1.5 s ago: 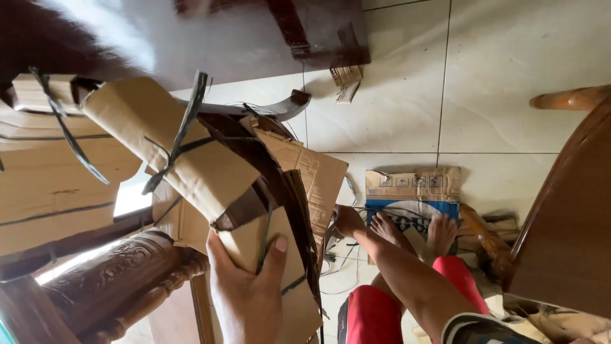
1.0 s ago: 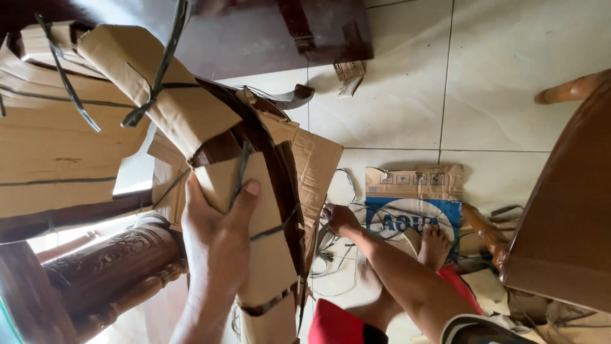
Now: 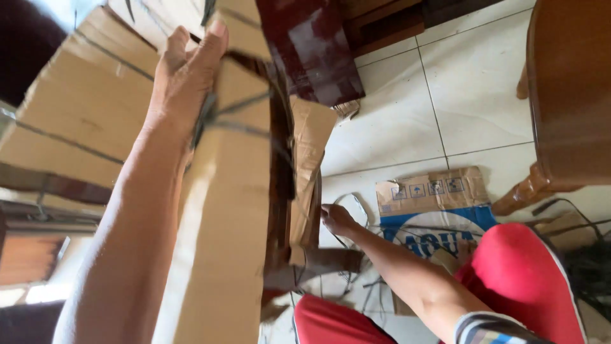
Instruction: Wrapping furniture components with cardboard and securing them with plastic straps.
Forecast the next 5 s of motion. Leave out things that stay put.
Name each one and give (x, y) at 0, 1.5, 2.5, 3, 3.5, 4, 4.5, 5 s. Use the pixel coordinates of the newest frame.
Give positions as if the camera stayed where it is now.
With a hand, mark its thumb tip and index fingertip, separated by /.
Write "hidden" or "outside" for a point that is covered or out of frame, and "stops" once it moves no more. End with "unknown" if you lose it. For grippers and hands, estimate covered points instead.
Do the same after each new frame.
black plastic strap: (323, 213) (218, 178) (220, 179) (214, 188) (234, 192) (283, 204) (294, 230) (294, 242)
left hand: (218, 25)/(180, 32) (210, 226)/(187, 225) (213, 225)/(219, 226) (205, 231)/(208, 230) (224, 237)/(232, 237) (267, 264)/(276, 267) (307, 272)/(313, 275) (310, 272)/(313, 272)
right hand: (322, 213)/(319, 219) (341, 234)/(346, 223) (337, 240)/(338, 235) (327, 245)/(330, 243) (327, 241)/(324, 239) (352, 239)/(353, 243) (326, 270)/(319, 275) (320, 290)/(317, 301)

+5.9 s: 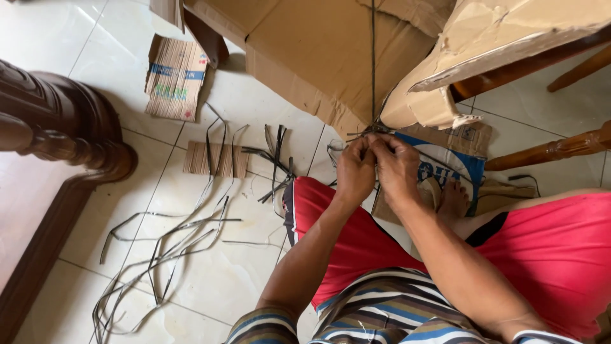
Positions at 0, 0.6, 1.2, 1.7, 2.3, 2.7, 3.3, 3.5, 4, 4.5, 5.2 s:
black plastic strap: (373, 103) (363, 106) (374, 108) (380, 133) (377, 134) (381, 135) (382, 135) (383, 136) (385, 138) (387, 135) (386, 132)
left hand: (369, 147)/(378, 153) (361, 152)/(369, 151) (366, 141)/(373, 146) (385, 137)/(386, 144) (386, 135)/(386, 141) (384, 136)/(388, 142) (385, 138)/(389, 144) (383, 138)/(388, 144) (387, 140)/(389, 145) (386, 140)/(374, 138) (390, 148)/(384, 138)
right hand: (373, 140)/(368, 137) (364, 156)/(360, 165) (390, 149)/(387, 156) (398, 152)/(396, 156) (374, 144)/(377, 150) (392, 129)/(387, 135) (387, 133)/(385, 138) (388, 140)/(385, 143) (384, 143)/(381, 145) (395, 137)/(388, 141) (396, 133)/(389, 144)

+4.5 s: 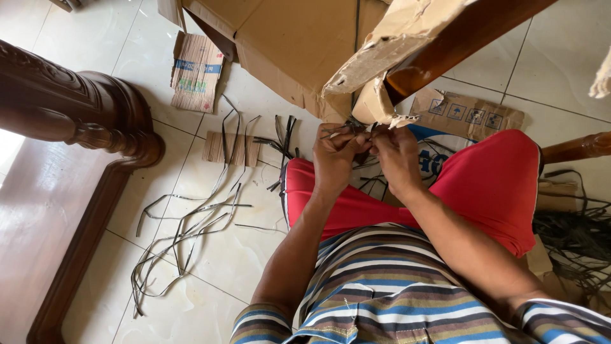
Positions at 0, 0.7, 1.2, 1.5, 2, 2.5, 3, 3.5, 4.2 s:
left hand: (360, 135)/(348, 132) (362, 142)/(355, 132) (355, 132)/(348, 130) (355, 135)/(350, 130) (359, 138)/(364, 136) (358, 138)/(363, 137) (362, 143)/(366, 142) (356, 143)/(364, 140) (356, 143)/(358, 140)
right hand: (374, 130)/(368, 135) (370, 127)/(366, 139) (389, 124)/(386, 131) (385, 122)/(382, 130) (367, 138)/(364, 145) (381, 127)/(379, 131) (386, 153)/(372, 155) (380, 133)/(382, 132) (379, 155)/(366, 137)

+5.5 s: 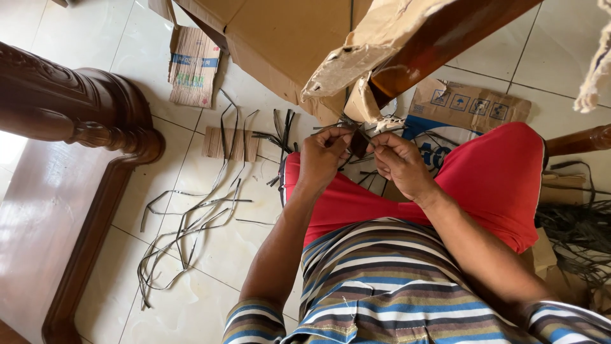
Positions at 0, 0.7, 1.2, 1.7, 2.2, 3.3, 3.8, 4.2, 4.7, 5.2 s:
left hand: (346, 137)/(351, 134) (352, 139)/(356, 136) (355, 137)/(357, 135) (360, 137)/(363, 135) (363, 139)/(366, 138) (340, 134)/(343, 132) (340, 129)/(345, 126) (342, 127)/(348, 127) (341, 132)/(344, 131) (345, 135)/(347, 135)
right hand: (378, 151)/(368, 150) (382, 140)/(377, 138) (366, 136)/(360, 139) (374, 116)/(372, 126) (377, 117)/(377, 121) (377, 127)/(371, 143) (399, 116)/(388, 121) (363, 126)/(367, 138) (381, 129)/(379, 143) (364, 150)/(352, 138)

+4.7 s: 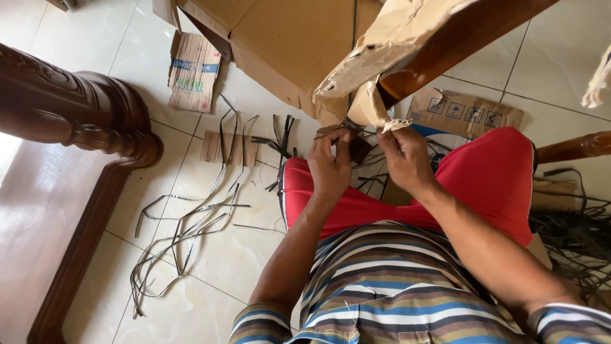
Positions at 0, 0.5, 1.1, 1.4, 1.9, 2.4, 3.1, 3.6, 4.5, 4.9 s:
left hand: (343, 136)/(346, 134) (346, 139)/(349, 139) (359, 145)/(362, 143) (356, 140)/(358, 141) (349, 138)/(349, 134) (353, 141)/(355, 139) (353, 137)/(355, 138) (353, 138)/(354, 140) (353, 145)/(351, 146) (370, 148)/(369, 151)
right hand: (381, 133)/(380, 147) (366, 153)/(354, 142) (380, 149)/(363, 155) (385, 151)/(371, 156) (391, 145)/(383, 145) (367, 146)/(356, 141) (363, 143)/(364, 131) (359, 141)/(353, 142) (373, 138)/(376, 140) (351, 144)/(358, 138)

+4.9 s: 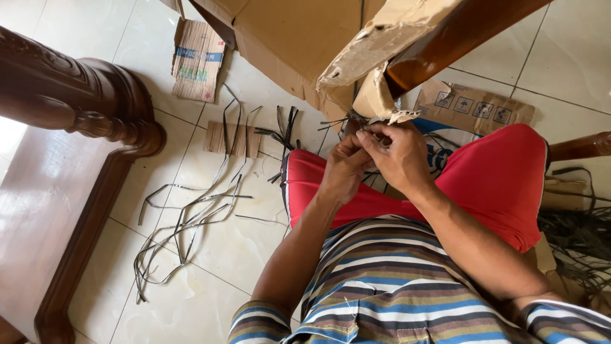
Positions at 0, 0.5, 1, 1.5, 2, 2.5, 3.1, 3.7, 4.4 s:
black plastic strap: (361, 125) (368, 128) stops
left hand: (377, 142)/(375, 146) (368, 137)/(368, 137) (359, 132)/(362, 133) (368, 134)/(369, 133) (372, 132)/(371, 132) (367, 130)/(369, 133) (364, 132)/(367, 133) (362, 132)/(366, 133) (368, 131)/(371, 133)
right hand: (358, 138)/(365, 131) (372, 125)/(371, 145) (385, 136)/(379, 143) (381, 138)/(372, 128) (379, 143)/(375, 127) (379, 140)/(374, 139) (372, 131)/(373, 133) (374, 127)/(372, 131) (373, 127)/(372, 138)

